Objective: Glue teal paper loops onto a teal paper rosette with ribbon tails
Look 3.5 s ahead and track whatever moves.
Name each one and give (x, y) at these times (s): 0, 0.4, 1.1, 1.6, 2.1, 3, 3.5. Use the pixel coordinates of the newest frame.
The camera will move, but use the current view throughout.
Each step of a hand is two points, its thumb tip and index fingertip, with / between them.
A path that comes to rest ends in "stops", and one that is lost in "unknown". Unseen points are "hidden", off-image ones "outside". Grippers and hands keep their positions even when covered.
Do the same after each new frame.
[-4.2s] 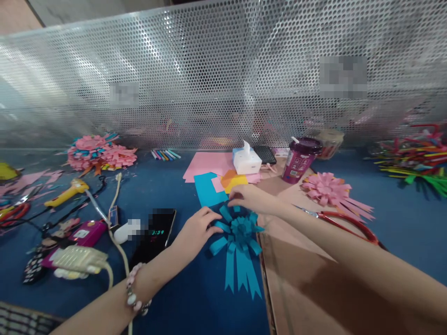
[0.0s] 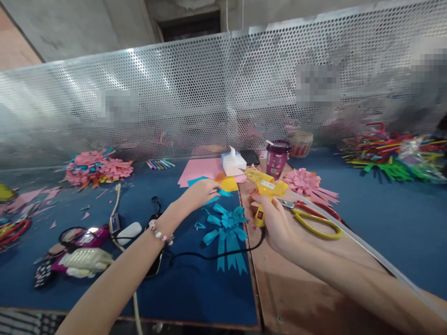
yellow hot glue gun: (266, 186) (250, 198) (248, 203) stops
teal paper loop: (224, 194) (210, 192) stops
left hand: (220, 194)/(223, 192) (204, 196)/(206, 187) (206, 199)/(209, 189) stops
right hand: (253, 196)/(253, 206) (239, 206)/(241, 216) (237, 213)/(243, 224) (238, 214)/(245, 223) (238, 214)/(244, 223) (237, 217)/(244, 228) (237, 218)/(240, 225)

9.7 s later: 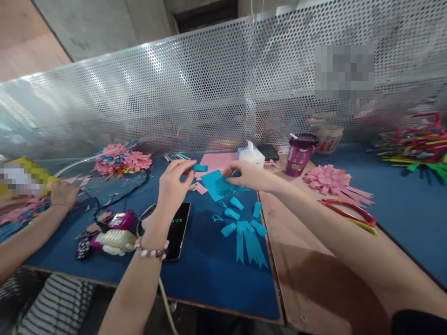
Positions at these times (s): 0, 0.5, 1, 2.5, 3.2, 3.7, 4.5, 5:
teal paper rosette: (223, 186) (220, 189) (215, 189) stops
teal paper loop: (200, 168) (201, 176) (202, 176) stops
left hand: (193, 170)/(198, 162) (194, 174)/(195, 159) (196, 177)/(200, 167) (207, 183)/(204, 167) (208, 182)/(206, 168) (209, 182)/(209, 170) (210, 181)/(209, 172) (211, 182)/(209, 174)
right hand: (228, 179)/(225, 176) (225, 183)/(223, 180) (219, 192)/(214, 178) (220, 192)/(219, 172) stops

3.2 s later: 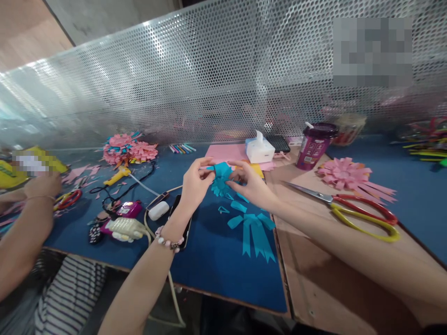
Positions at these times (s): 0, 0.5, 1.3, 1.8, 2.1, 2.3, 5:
teal paper rosette: (221, 178) (222, 178) (222, 177) (222, 177) (222, 177) (223, 177) (254, 197)
left hand: (215, 173)/(214, 159) (216, 173)/(216, 161) (218, 173)/(216, 163) (219, 174)/(216, 165) (218, 174)/(217, 166) (217, 173)/(217, 165) (252, 201)/(243, 199)

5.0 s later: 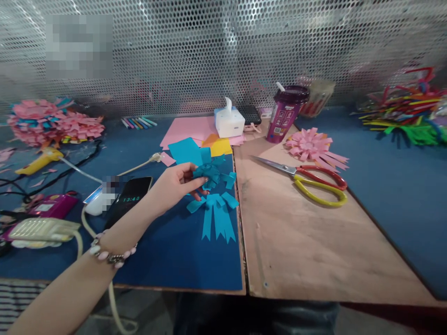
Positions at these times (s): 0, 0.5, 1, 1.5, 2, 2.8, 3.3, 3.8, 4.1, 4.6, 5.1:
teal paper rosette: (213, 174) (216, 179) (222, 186) (227, 194) (228, 194) (228, 196) (231, 198) (231, 198) (230, 198) (227, 188) (226, 187)
left hand: (209, 180)/(201, 178) (213, 185)/(205, 184) (218, 190)/(213, 191) (221, 197)/(220, 198) (212, 193)/(224, 190) (219, 196)/(226, 191) (222, 201)/(227, 197) (222, 200)/(227, 198) (220, 200)/(227, 198) (222, 192)/(219, 191) (224, 192)/(221, 188)

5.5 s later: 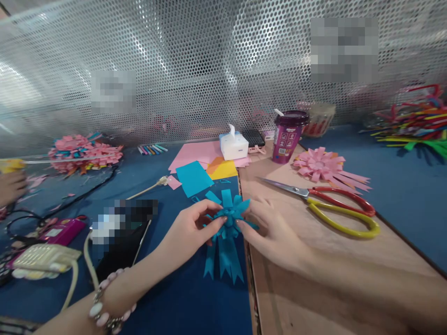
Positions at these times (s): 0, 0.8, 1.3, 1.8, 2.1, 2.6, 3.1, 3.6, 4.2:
teal paper rosette: (230, 213) (230, 216) (230, 216) (230, 216) (232, 210) (242, 186) (215, 196) (217, 199) (216, 211)
left hand: (226, 219)/(224, 213) (228, 224)/(231, 220) (227, 224)/(229, 221) (228, 226)/(225, 220) (214, 205)/(218, 207) (205, 207)/(208, 199) (206, 216)/(208, 207) (205, 221)/(211, 201) (204, 221)/(210, 191)
right hand: (240, 222)/(243, 226) (241, 228)/(240, 234) (241, 229)/(240, 235) (241, 227)/(239, 234) (245, 209)/(246, 218) (250, 186)/(248, 188) (220, 189)/(229, 192) (223, 193)/(232, 194) (222, 203)/(227, 209)

